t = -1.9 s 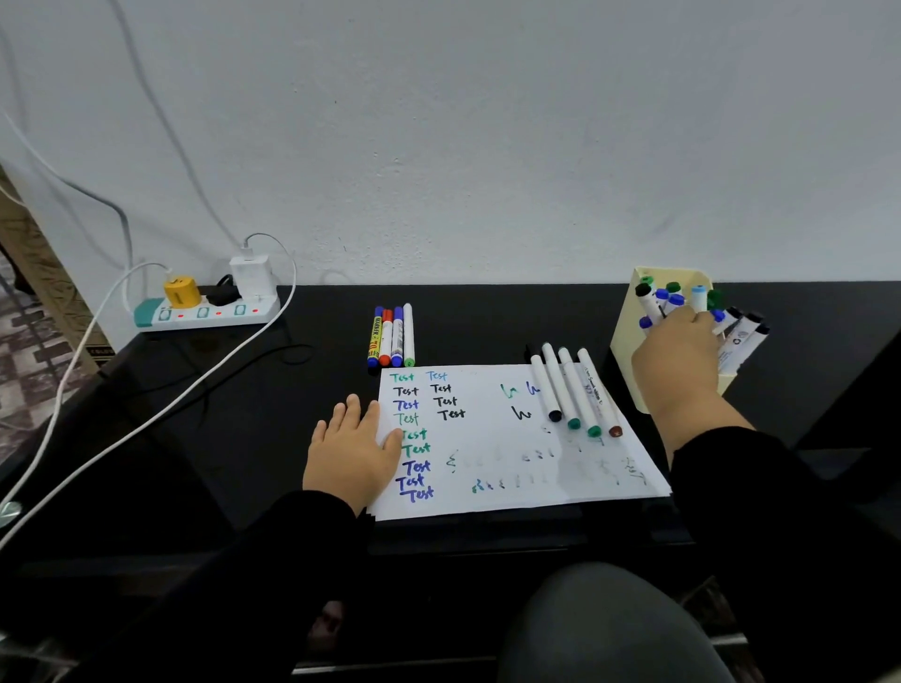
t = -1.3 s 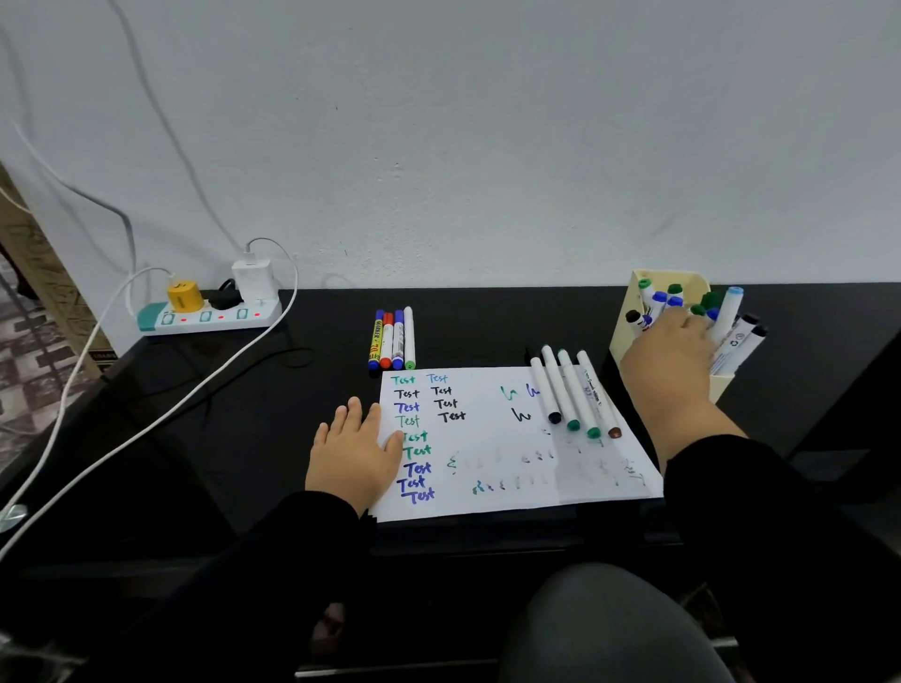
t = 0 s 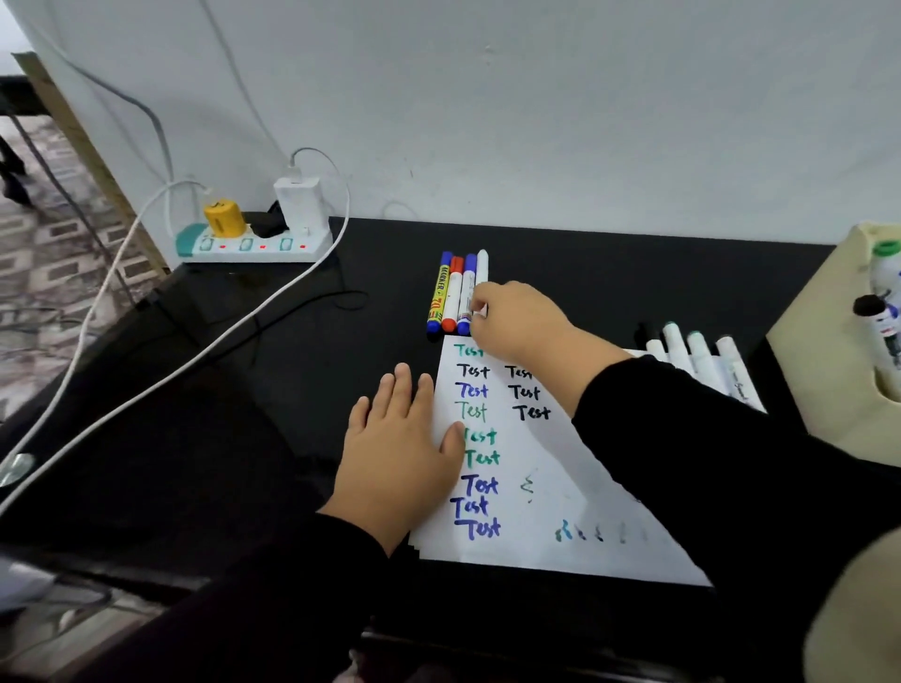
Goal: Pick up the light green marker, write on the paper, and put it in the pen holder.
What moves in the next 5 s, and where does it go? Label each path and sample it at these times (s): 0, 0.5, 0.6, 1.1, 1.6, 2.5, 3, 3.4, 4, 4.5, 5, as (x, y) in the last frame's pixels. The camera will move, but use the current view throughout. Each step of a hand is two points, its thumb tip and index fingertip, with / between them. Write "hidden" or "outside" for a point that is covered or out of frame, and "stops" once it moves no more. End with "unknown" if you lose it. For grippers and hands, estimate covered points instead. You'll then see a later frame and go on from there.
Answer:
white marker with light green ends: (481, 279) (506, 284) (534, 280) (575, 393) (542, 388) (580, 381) (648, 378) (646, 398) (614, 399) (629, 400) (630, 399)
white marker cap with green tip: hidden hidden hidden (494, 419) (463, 412) (495, 416) (469, 406) (463, 418) (456, 426) stops
left hand: (456, 407)/(421, 355) (452, 411)/(419, 360) (453, 410)/(420, 360) (468, 414)/(439, 347) (475, 413)/(476, 379) (499, 412)/(504, 413) (478, 400)/(468, 364) (475, 411)/(466, 372) (465, 419)/(460, 384) stops
right hand: (472, 314)/(470, 302) (518, 291)/(516, 297) (559, 290)/(551, 295) (670, 352)/(636, 362) (593, 335)/(574, 361) (519, 367)/(543, 397) (587, 354)/(594, 382) (556, 375)/(596, 408) (542, 386)/(580, 413) (564, 398)/(600, 417) (572, 396)/(603, 415)

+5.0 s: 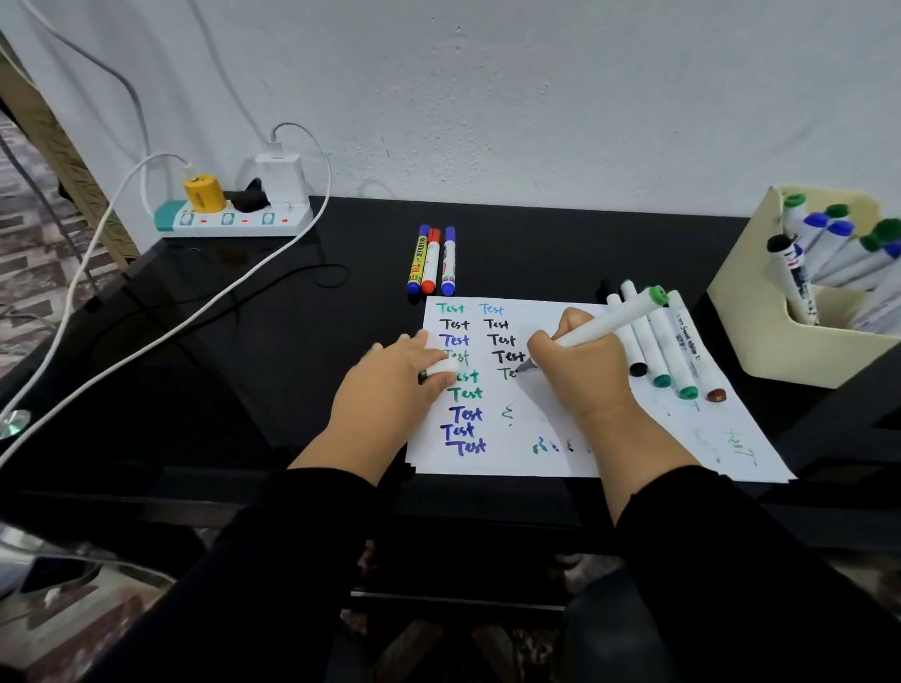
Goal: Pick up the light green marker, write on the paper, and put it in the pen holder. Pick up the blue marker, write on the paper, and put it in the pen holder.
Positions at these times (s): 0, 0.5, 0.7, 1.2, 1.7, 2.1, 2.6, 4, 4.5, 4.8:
white marker with light green ends: (594, 328) (599, 326) (599, 327) (616, 315) (586, 312) (583, 316) (588, 304) (795, 242) (820, 258) (824, 276)
white marker cap with green tip: (442, 368) (442, 368) (442, 367) (472, 356) (481, 347) (491, 342) (497, 310) hidden hidden hidden
left hand: (452, 366)/(445, 336) (450, 368)/(445, 340) (450, 368)/(445, 340) (488, 359)/(482, 331) (495, 348)/(493, 334) (487, 331)/(497, 356) (462, 329)/(437, 300) (476, 383)/(442, 338) stops
right hand: (544, 336)/(571, 345) (552, 340)/(577, 346) (551, 338)/(577, 344) (541, 310)/(574, 330) (497, 314)/(529, 325) (519, 300)/(537, 332) (543, 279)/(542, 299) (791, 281)/(824, 255) (797, 287)/(844, 277) (775, 313)/(846, 299)

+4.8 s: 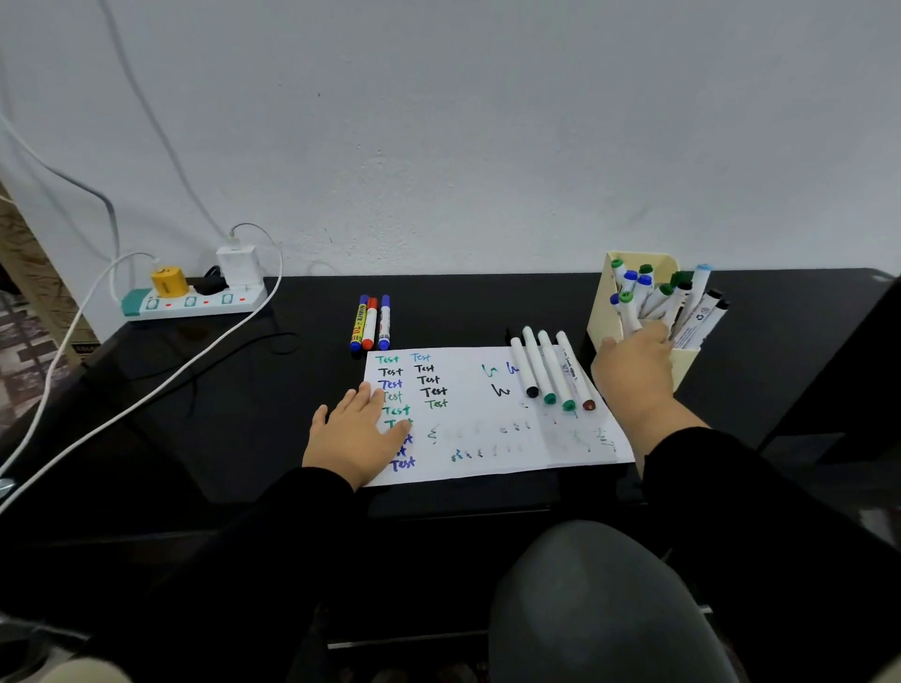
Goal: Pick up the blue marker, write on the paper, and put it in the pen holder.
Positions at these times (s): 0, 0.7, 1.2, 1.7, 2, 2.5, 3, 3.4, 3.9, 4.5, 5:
blue and white marker: (384, 323) (384, 323) (383, 316) (420, 331) (442, 366) (439, 367) (450, 356) (478, 350) (488, 373) stops
blue marker cap: (386, 300) (386, 300) (378, 299) (383, 343) (401, 391) (392, 392) (406, 389) (379, 397) stops
left hand: (406, 414)/(378, 384) (398, 407)/(365, 372) (394, 408)/(363, 373) (398, 409)/(364, 376) (401, 398)/(373, 359) (394, 392)/(387, 363) (410, 387)/(404, 366) (390, 392)/(380, 370) stops
right hand: (612, 341)/(656, 327) (445, 343)/(453, 347) (382, 331)/(396, 334) (446, 322)/(452, 320) (473, 335)/(473, 341) (419, 340)/(426, 371) (440, 350)/(447, 361) (454, 334)/(456, 353) (457, 374)/(476, 383) (456, 381)/(476, 385) (463, 384)/(481, 384)

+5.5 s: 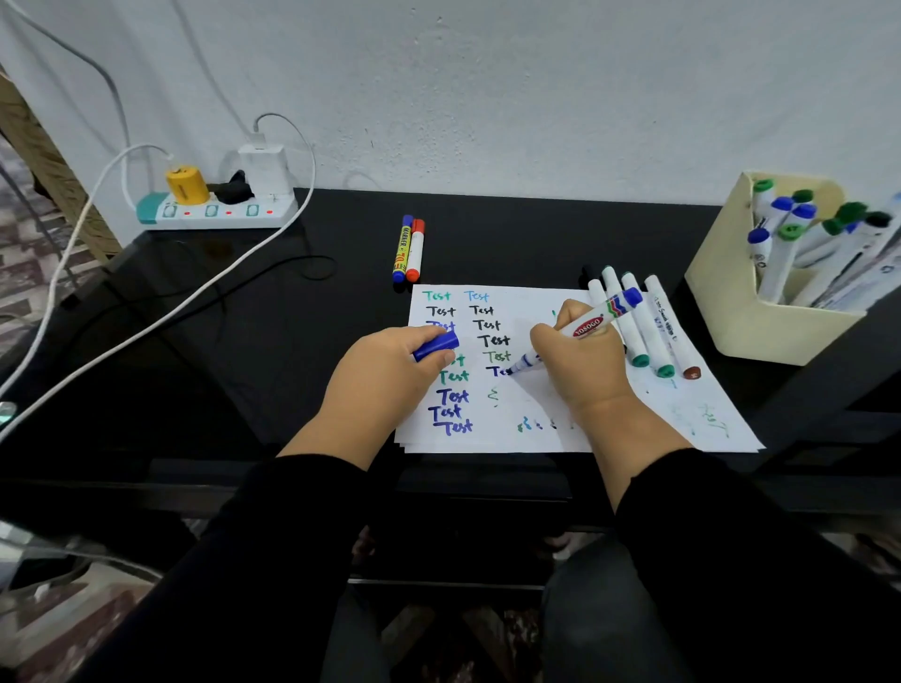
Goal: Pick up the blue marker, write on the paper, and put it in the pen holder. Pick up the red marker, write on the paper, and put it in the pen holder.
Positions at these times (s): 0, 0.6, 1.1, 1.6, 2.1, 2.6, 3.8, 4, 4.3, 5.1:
blue and white marker: (577, 330) (589, 325) (568, 317) (557, 317) (550, 315) (638, 289) (776, 265) stops
blue marker cap: (438, 345) (441, 346) (482, 351) (479, 335) (476, 333) hidden hidden hidden hidden hidden
left hand: (450, 340)/(437, 310) (452, 343)/(444, 314) (495, 357)/(496, 328) (490, 337)/(492, 336) (490, 336)/(487, 323) (439, 358)/(406, 320) (440, 359)/(409, 321) (441, 359)/(409, 322) (438, 357)/(394, 316) (430, 354)/(387, 311)
right hand: (544, 335)/(568, 339) (555, 331)/(579, 333) (519, 302)/(554, 327) (521, 300)/(542, 319) (521, 291)/(517, 315) (625, 286)/(624, 260) (754, 291)/(813, 269) (716, 282)/(731, 291) (617, 274)/(628, 298) (436, 268)/(408, 252)

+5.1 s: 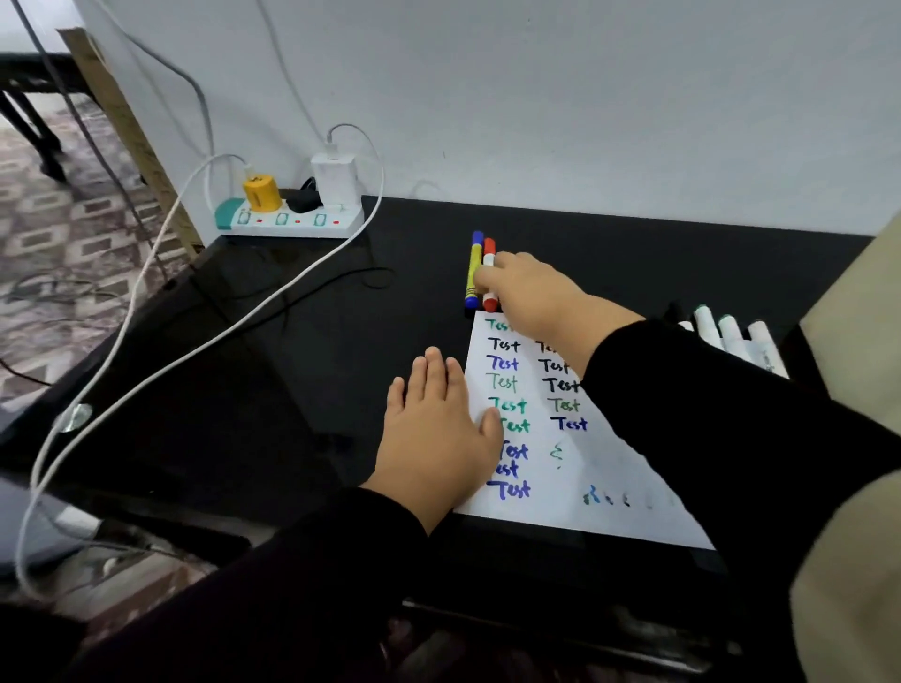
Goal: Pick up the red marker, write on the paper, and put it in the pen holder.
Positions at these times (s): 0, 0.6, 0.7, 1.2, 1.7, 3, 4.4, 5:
red and white marker: (490, 272) (557, 257) (579, 269) (577, 370) (563, 386) (600, 368) (686, 358) (677, 419)
red marker cap: (490, 246) (528, 265) (540, 283) (509, 396) (499, 405) (542, 397) (501, 391) (481, 426)
yellow marker with blue cap: (473, 269) (424, 269) (415, 270) (339, 297) stops
left hand: (487, 397)/(445, 343) (488, 398)/(444, 346) (489, 395)/(446, 343) (510, 409)/(499, 359) (510, 401)/(501, 359) (553, 393)/(533, 393) (513, 388)/(504, 367) (491, 421)/(482, 397)
right hand: (501, 296)/(472, 276) (561, 255)/(569, 245) (595, 254)/(607, 251) (624, 339)/(619, 339) (556, 336)/(567, 376) (575, 349)/(584, 368) (643, 318)/(633, 341) (609, 375)/(655, 417)

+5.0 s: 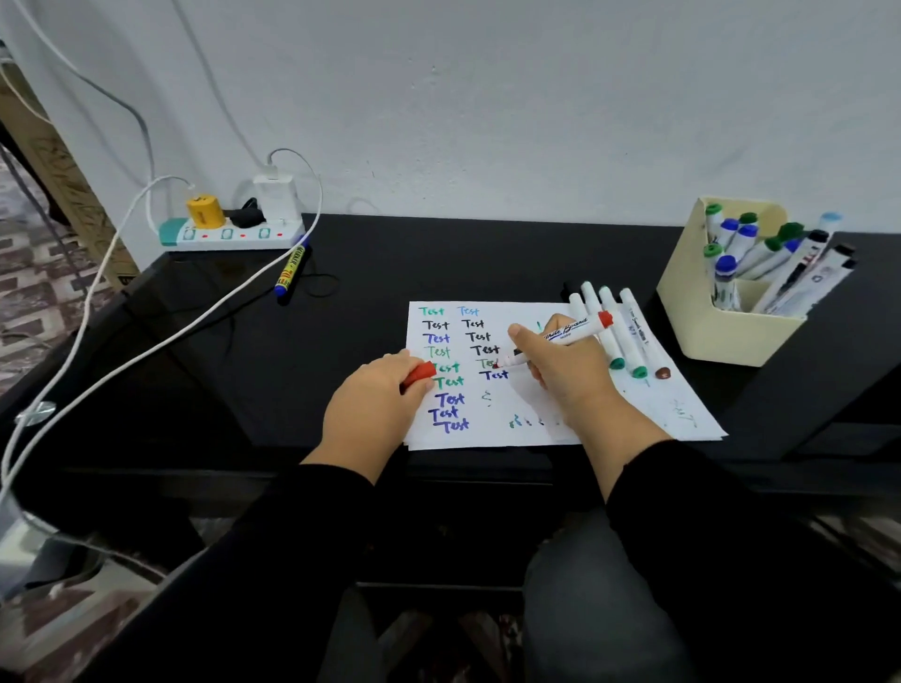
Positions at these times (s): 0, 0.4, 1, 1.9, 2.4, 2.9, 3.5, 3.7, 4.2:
red and white marker: (555, 339) (553, 342) (548, 348) (555, 349) (563, 347) (567, 346) (524, 343) (516, 337) (518, 335)
red marker cap: (420, 373) (419, 373) (421, 374) (421, 375) (422, 374) (421, 375) (462, 369) (454, 357) (461, 350)
left hand: (428, 370)/(420, 357) (427, 368)/(422, 350) (430, 369)/(426, 353) (429, 369)/(421, 349) (429, 365)/(421, 348) (430, 369)/(422, 349) (474, 375)/(474, 344) (472, 365)/(472, 334) (469, 349)/(478, 356)
right hand: (513, 324)/(546, 348) (519, 335)/(546, 350) (518, 346)/(544, 355) (522, 347)/(549, 357) (534, 350)/(557, 356) (540, 347)/(561, 353) (490, 317)/(524, 344) (501, 300)/(505, 339) (501, 321)/(511, 336)

